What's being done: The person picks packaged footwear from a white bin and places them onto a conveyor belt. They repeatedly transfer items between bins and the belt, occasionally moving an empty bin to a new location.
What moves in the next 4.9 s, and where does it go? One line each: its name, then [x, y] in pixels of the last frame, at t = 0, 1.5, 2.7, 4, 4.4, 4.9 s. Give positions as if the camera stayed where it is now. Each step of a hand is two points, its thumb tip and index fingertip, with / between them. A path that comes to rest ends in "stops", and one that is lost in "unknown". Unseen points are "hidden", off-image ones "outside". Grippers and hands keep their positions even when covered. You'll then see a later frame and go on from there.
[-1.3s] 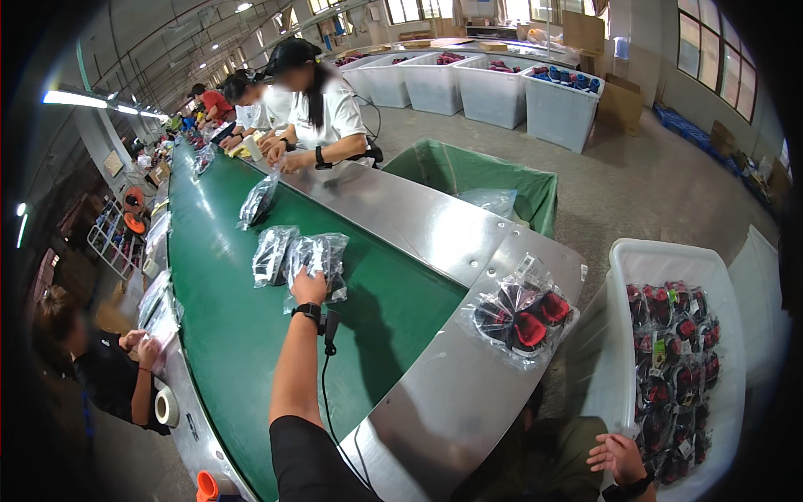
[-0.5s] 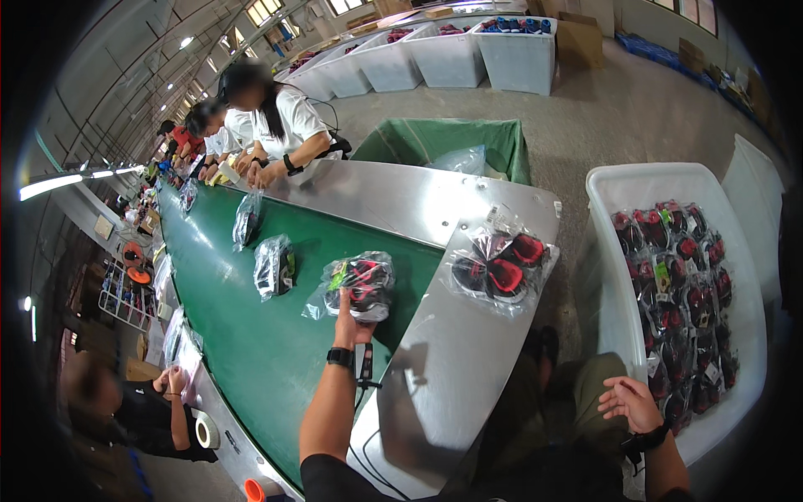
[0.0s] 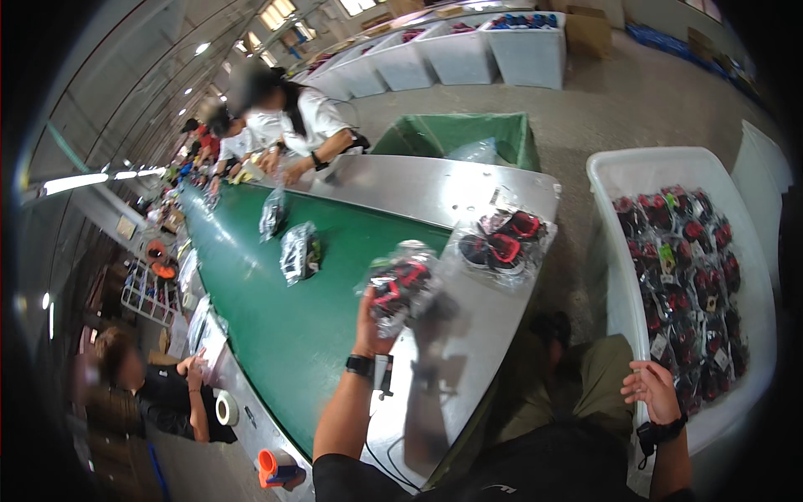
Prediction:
bagged black-red shoes with green tag: [401, 286] [465, 307] hidden hidden hidden [468, 203]
left hand: [370, 289]/[393, 282] [447, 325]/[427, 314] [604, 224]/[584, 215] [546, 175]/[553, 179] [596, 145]/[595, 155] [629, 147]/[627, 151]
right hand: [646, 367]/[635, 366] [668, 365]/[656, 364] [683, 454]/[677, 453] [677, 403]/[669, 419] [588, 308]/[575, 317] [565, 269]/[555, 271]

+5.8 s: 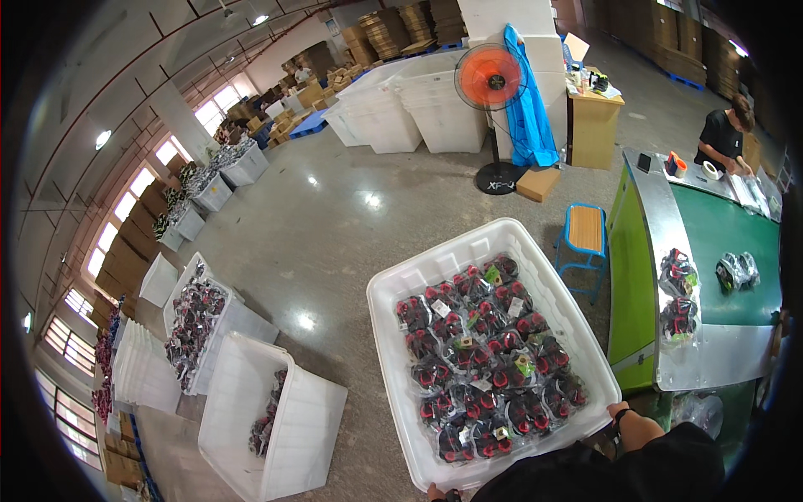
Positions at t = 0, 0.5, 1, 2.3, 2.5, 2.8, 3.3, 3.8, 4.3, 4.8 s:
white bin full of bagged shoes: [489, 355] [484, 348] [452, 286] [424, 172] [395, 138] stops
left hand: [433, 480]/[440, 477] [419, 457]/[429, 457] [383, 392]/[397, 398] [343, 197]/[350, 212] [328, 200]/[336, 211] [289, 243]/[295, 249] [277, 229]/[280, 234] [273, 223]/[277, 227] [266, 189]/[267, 192] [273, 184]/[275, 189]
right hand: [609, 407]/[613, 412] [609, 396]/[611, 408] [566, 331]/[572, 347] [493, 215]/[495, 231] [477, 227]/[478, 247] [399, 226]/[400, 234] [354, 177]/[355, 181] [332, 162]/[334, 165] [335, 169]/[334, 172] [333, 141]/[333, 143]

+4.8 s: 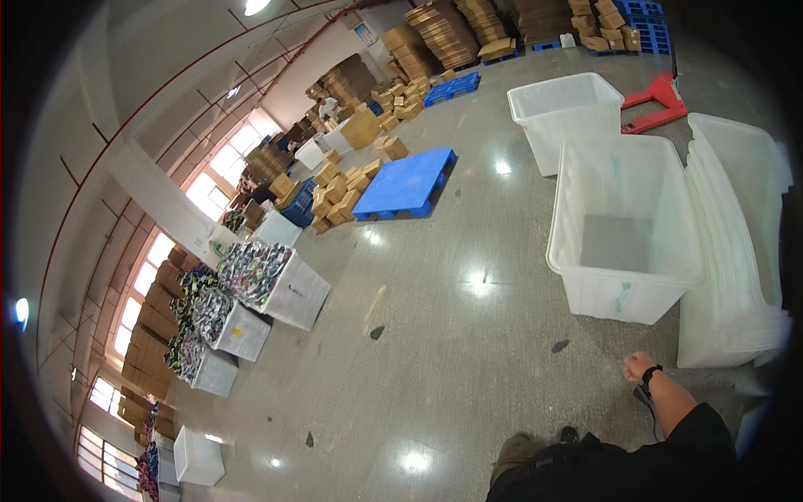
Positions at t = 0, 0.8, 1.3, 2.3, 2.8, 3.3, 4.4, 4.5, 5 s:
empty white plastic bin: [621, 226] [621, 226] [619, 215] [541, 319] [520, 428] [528, 497] hidden hidden hidden
left hand: [456, 501]/[460, 501] [395, 348]/[399, 353] [410, 315]/[412, 321] [502, 278]/[496, 290] [545, 353]/[553, 341] [582, 430]/[585, 426] [696, 361]/[682, 364] [703, 368]/[691, 373] unknown
right hand: [628, 361]/[628, 369] [598, 305]/[597, 314] [607, 303]/[601, 308] [437, 428]/[434, 431] [389, 438]/[391, 443] [398, 458]/[404, 453] outside outside unknown

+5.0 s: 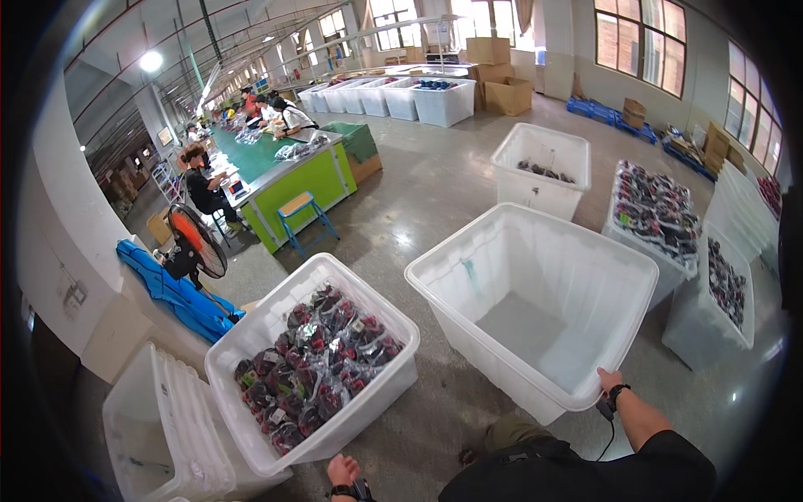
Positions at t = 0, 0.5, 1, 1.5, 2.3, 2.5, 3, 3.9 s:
empty white plastic bin: [533, 305] [488, 240] [446, 199] [423, 188] [404, 167] [404, 167] [392, 164] [388, 172]
left hand: [340, 457]/[344, 457] [350, 390]/[350, 388] [299, 313]/[302, 314] [291, 224]/[292, 227] [289, 184]/[289, 187] [285, 180]/[285, 183] [276, 162]/[269, 163] [280, 158]/[278, 163]
right hand: [598, 372]/[604, 376] [535, 295]/[540, 298] [474, 238]/[480, 241] [448, 219]/[455, 223] [376, 173]/[382, 176] [370, 181]/[378, 184] [357, 175]/[367, 173] [350, 181]/[353, 177]

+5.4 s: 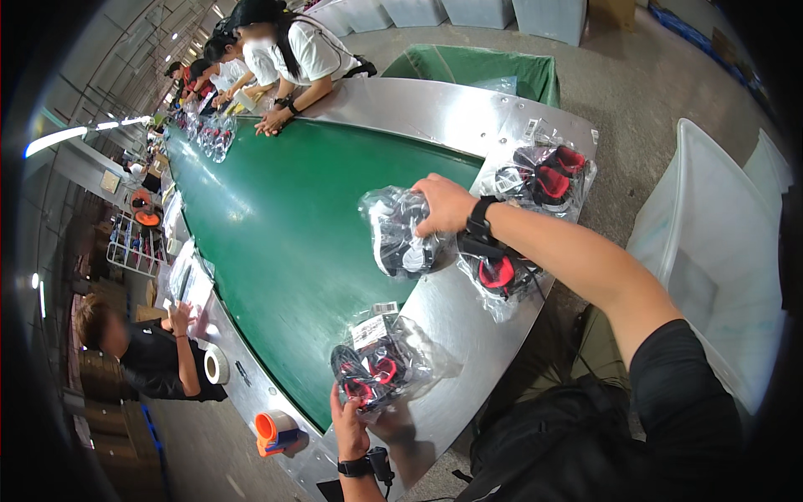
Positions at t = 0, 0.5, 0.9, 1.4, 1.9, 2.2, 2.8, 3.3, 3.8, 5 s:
bagged black-red shoes with green tag: [498, 266] [498, 266] [498, 266] [498, 266] [498, 266] [498, 266] hidden hidden hidden [468, 239]
bagged black-red shoes with large white label: [401, 232] [434, 319] [436, 326] [467, 359] [527, 337] [619, 367] hidden hidden hidden hidden
bagged black-red shoes with white label: [376, 364] [371, 377] [380, 378] [397, 392] [439, 378] [535, 354] [596, 356] [641, 390] [682, 447] hidden
left hand: [357, 400]/[340, 380] [355, 403]/[340, 386] [369, 407]/[348, 384] [399, 429]/[353, 402] [407, 423]/[382, 386] [446, 362]/[453, 332] [516, 325]/[536, 295] [612, 362]/[612, 318] [646, 429]/[661, 403] [481, 288]/[470, 256]
right hand: [421, 233]/[419, 194] [477, 313]/[458, 304] [443, 333]/[448, 301] [487, 371]/[478, 338] [538, 351]/[534, 310] [621, 355]/[626, 322] unknown

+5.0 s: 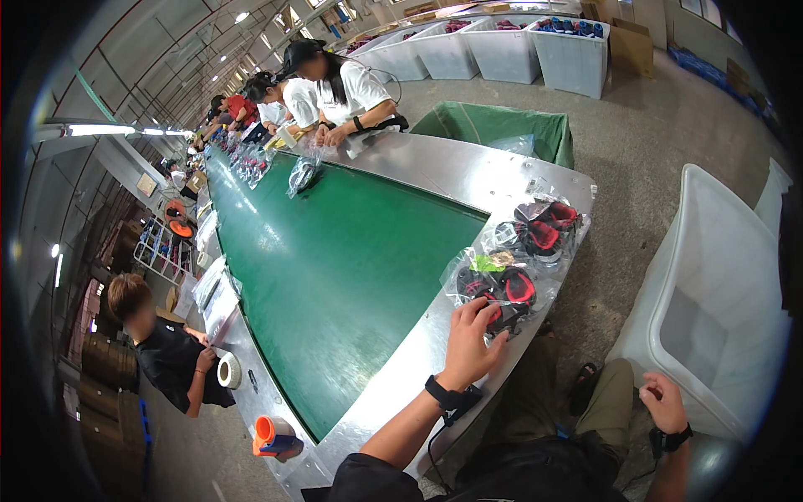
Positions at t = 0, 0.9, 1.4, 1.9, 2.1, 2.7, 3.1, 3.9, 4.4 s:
bagged black-red shoes with green tag: [496, 291] [497, 290] [498, 292] [498, 292] [498, 292] [498, 292] [498, 294] [502, 254] [507, 246]
left hand: [503, 334]/[496, 306] [504, 336]/[501, 313] [505, 335]/[502, 313] [507, 336]/[503, 314] [507, 337]/[503, 315] [507, 337]/[504, 315] [507, 337]/[503, 315] [519, 296]/[515, 274] [407, 257]/[399, 246]
right hand: [646, 394]/[647, 379] [631, 410]/[635, 394] [631, 411]/[635, 396] [631, 412]/[635, 396] [631, 412]/[636, 396] [631, 412]/[636, 396] [629, 412]/[634, 396] [629, 418]/[635, 404] [631, 412]/[636, 397]

